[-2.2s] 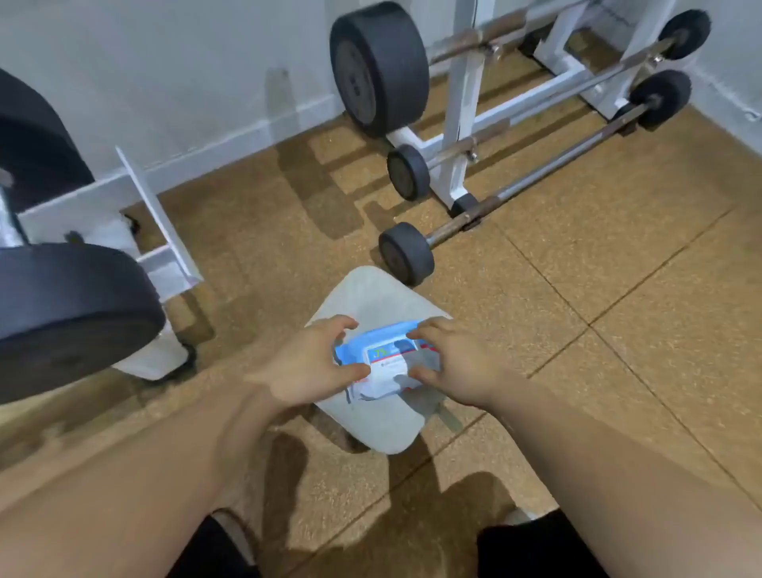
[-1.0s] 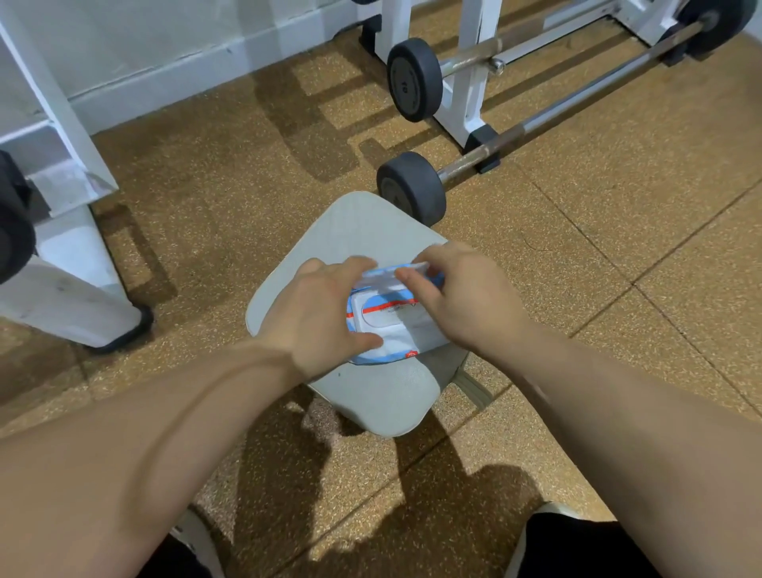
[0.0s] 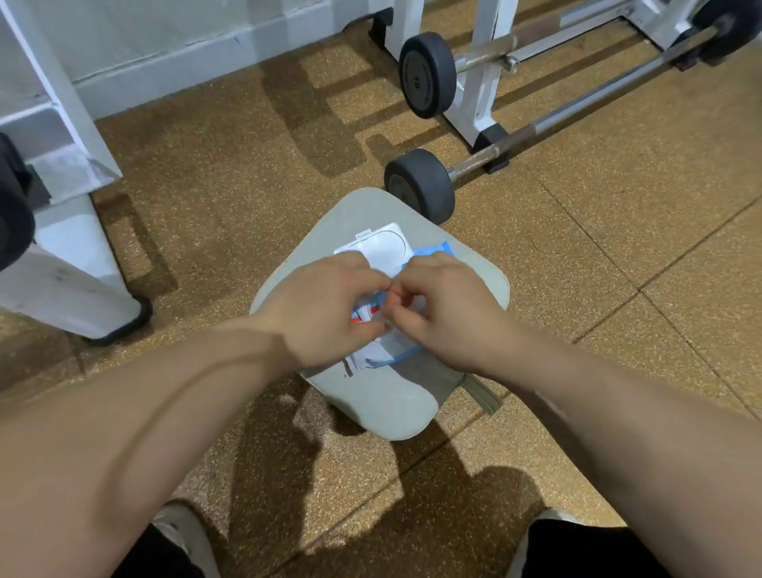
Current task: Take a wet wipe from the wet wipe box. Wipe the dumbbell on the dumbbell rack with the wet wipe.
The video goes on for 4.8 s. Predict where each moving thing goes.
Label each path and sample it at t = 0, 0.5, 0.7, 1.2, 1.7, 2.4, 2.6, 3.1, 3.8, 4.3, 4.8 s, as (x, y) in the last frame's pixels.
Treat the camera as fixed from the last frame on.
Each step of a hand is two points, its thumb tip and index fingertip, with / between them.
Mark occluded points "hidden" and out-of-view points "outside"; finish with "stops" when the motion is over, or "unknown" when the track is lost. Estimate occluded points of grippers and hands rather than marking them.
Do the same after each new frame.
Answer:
blue and white wet wipe pack: (391, 312) (392, 315) (389, 315) (387, 317) (386, 312) (389, 312) (392, 313) (382, 282) (379, 288) (383, 291) (384, 284)
white wet wipe: hidden hidden hidden (388, 309) (392, 294) (400, 276) (417, 263) (507, 231) (471, 269) (441, 260) (340, 3)
left hand: (388, 321)/(386, 299) (369, 336)/(375, 324) (363, 341)/(371, 323) (355, 352)/(376, 313) (352, 344)/(375, 305) (356, 338)/(379, 304) (360, 332)/(379, 301) (368, 294)/(354, 217) (377, 280)/(363, 247) (386, 301)/(374, 307) (312, 3)/outside
right hand: (387, 308)/(393, 315) (409, 303)/(407, 305) (401, 305)/(402, 314) (401, 291)/(402, 294) (395, 292)/(396, 276) (403, 254)/(416, 272) (437, 222)/(435, 234) (527, 172)/(520, 181) (475, 214)/(469, 222) (437, 205)/(429, 213) outside

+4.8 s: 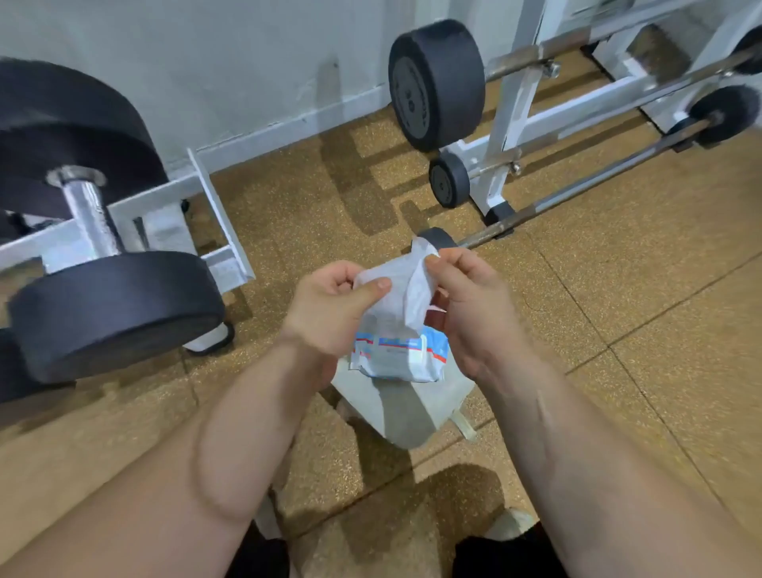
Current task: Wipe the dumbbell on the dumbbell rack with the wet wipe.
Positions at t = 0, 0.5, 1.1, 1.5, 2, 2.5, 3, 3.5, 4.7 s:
white wet wipe: (399, 290) hidden hidden hidden outside outside outside outside outside

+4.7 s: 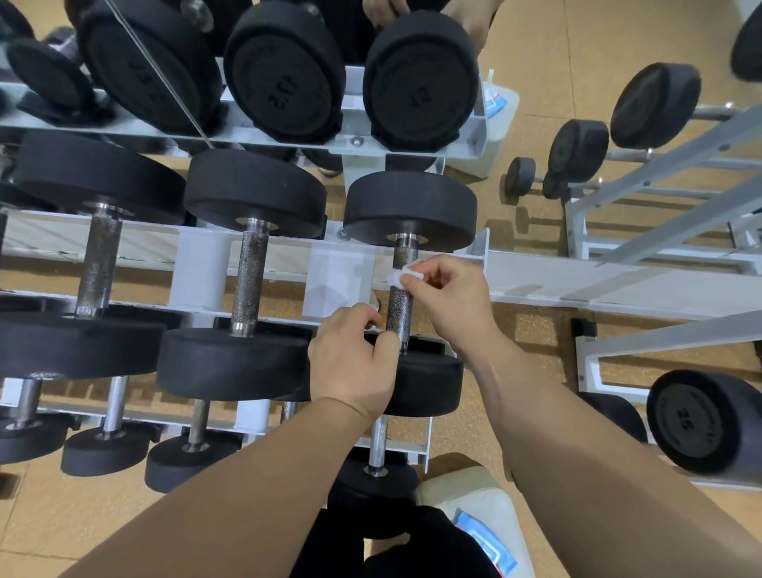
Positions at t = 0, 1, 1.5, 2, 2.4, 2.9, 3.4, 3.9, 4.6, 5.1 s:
white wet wipe: (405, 278) (387, 304) (390, 308) (385, 317) (389, 311) (381, 322) (389, 291) (385, 307) (391, 275) (399, 298)
left hand: (383, 329)/(386, 323) (370, 330)/(374, 327) (359, 348)/(353, 342) (362, 345)/(357, 343) (377, 366)/(343, 357) (377, 370)/(335, 368) (372, 370)/(350, 366) (379, 371)/(345, 369) (378, 365)/(342, 369) (363, 294)/(366, 319)
right hand: (403, 278)/(409, 276) (385, 304)/(387, 304) (389, 307)/(386, 303) (387, 318)/(383, 314) (390, 308)/(386, 310) (393, 311)/(385, 311) (395, 297)/(388, 292) (390, 309)/(386, 307) (394, 265)/(392, 269) (406, 287)/(411, 292)

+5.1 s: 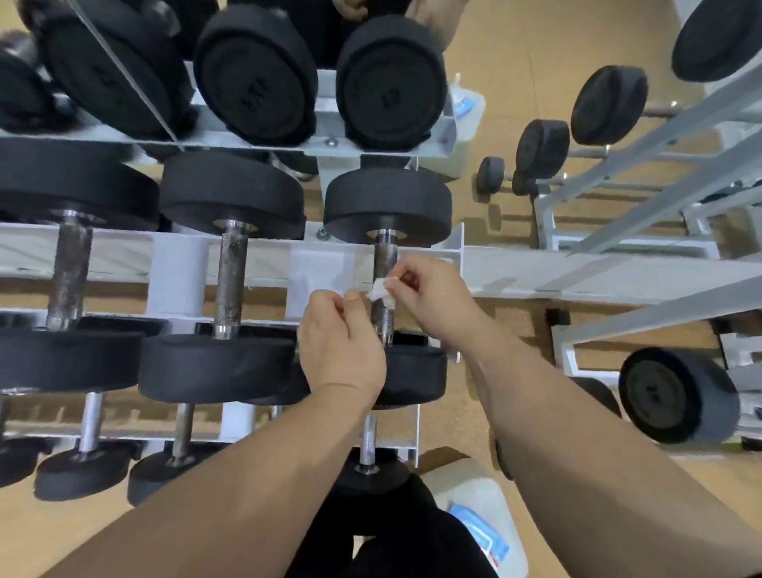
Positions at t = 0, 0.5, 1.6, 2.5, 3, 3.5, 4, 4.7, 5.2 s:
white wet wipe: (381, 292) (381, 297) (397, 256) (389, 280) (385, 276) (389, 257) (388, 276) (384, 284) (371, 299)
left hand: (346, 288)/(350, 313) (366, 295)/(355, 324) (364, 291)/(353, 327) (368, 295)/(351, 327) (364, 294)/(351, 329) (365, 295)/(354, 329) (364, 291)/(351, 328) (360, 295)/(352, 328) (372, 365)/(350, 353)
right hand: (387, 280)/(392, 286) (384, 291)/(397, 292) (392, 251)/(396, 255) (386, 277)/(398, 284) (386, 268)/(399, 275) (381, 257)/(394, 264) (386, 262)/(401, 264) (371, 294)/(380, 291) (369, 303)/(365, 297)

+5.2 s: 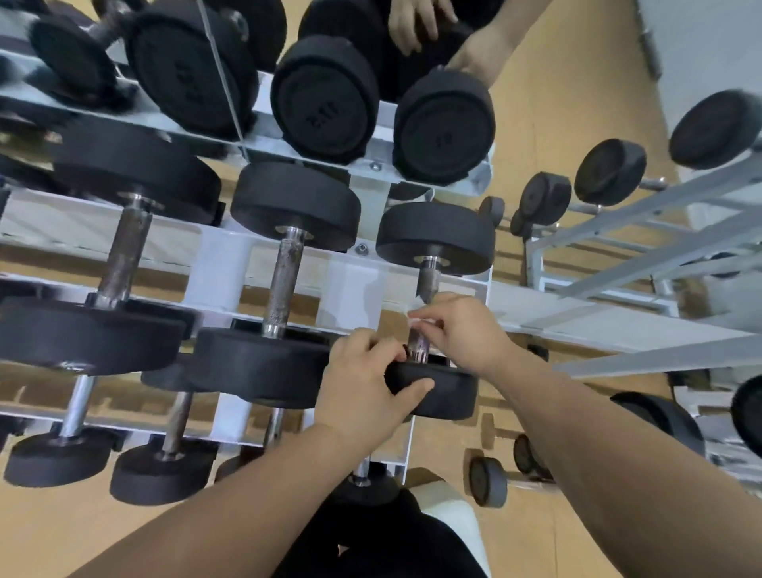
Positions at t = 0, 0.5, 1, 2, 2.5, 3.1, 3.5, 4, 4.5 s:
white wet wipe: (414, 318) (409, 333) (418, 307) (278, 284) (282, 259) (286, 245) stops
left hand: (426, 380)/(400, 366) (415, 388)/(399, 350) (416, 386)/(398, 351) (245, 302)/(232, 319) (242, 310)/(231, 319) (239, 312)/(223, 322) (238, 313)/(219, 325) stops
right hand: (413, 321)/(408, 315) (412, 326)/(416, 334) (421, 307)/(414, 302) (284, 291)/(282, 285) (278, 260)/(283, 253) (280, 253)/(283, 248) (282, 243)/(282, 240) (288, 246)/(282, 243) (286, 249)/(283, 245)

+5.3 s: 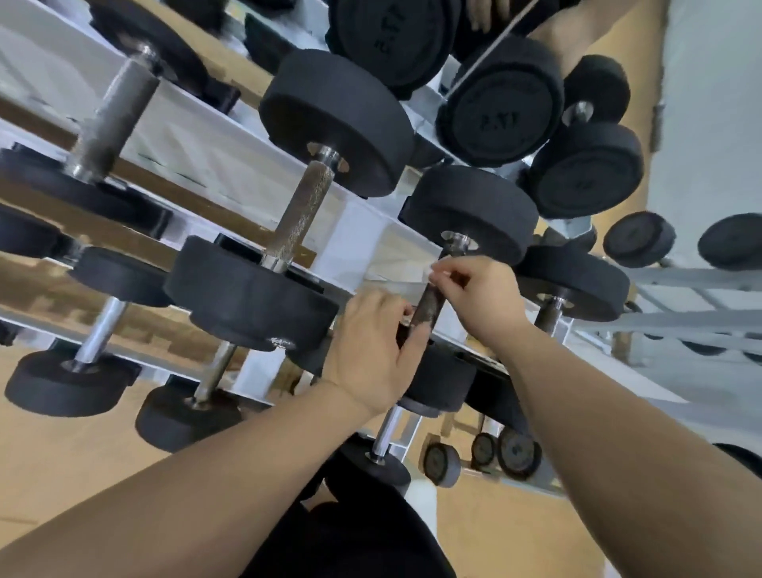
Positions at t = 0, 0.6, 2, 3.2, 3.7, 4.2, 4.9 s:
white wet wipe: (433, 279) (434, 253) (433, 261) (444, 288) (449, 284) stops
left hand: (419, 323)/(403, 322) (426, 349)/(399, 310) (425, 349)/(400, 309) (432, 298)/(406, 287) (431, 307)/(424, 299) (431, 307)/(429, 303) (421, 306)/(427, 309)
right hand: (434, 273)/(432, 266) (434, 249)/(436, 248) (434, 258)/(433, 255) (445, 290)/(446, 294) (452, 283)/(453, 288) (451, 273)/(451, 267) (454, 279)/(456, 284)

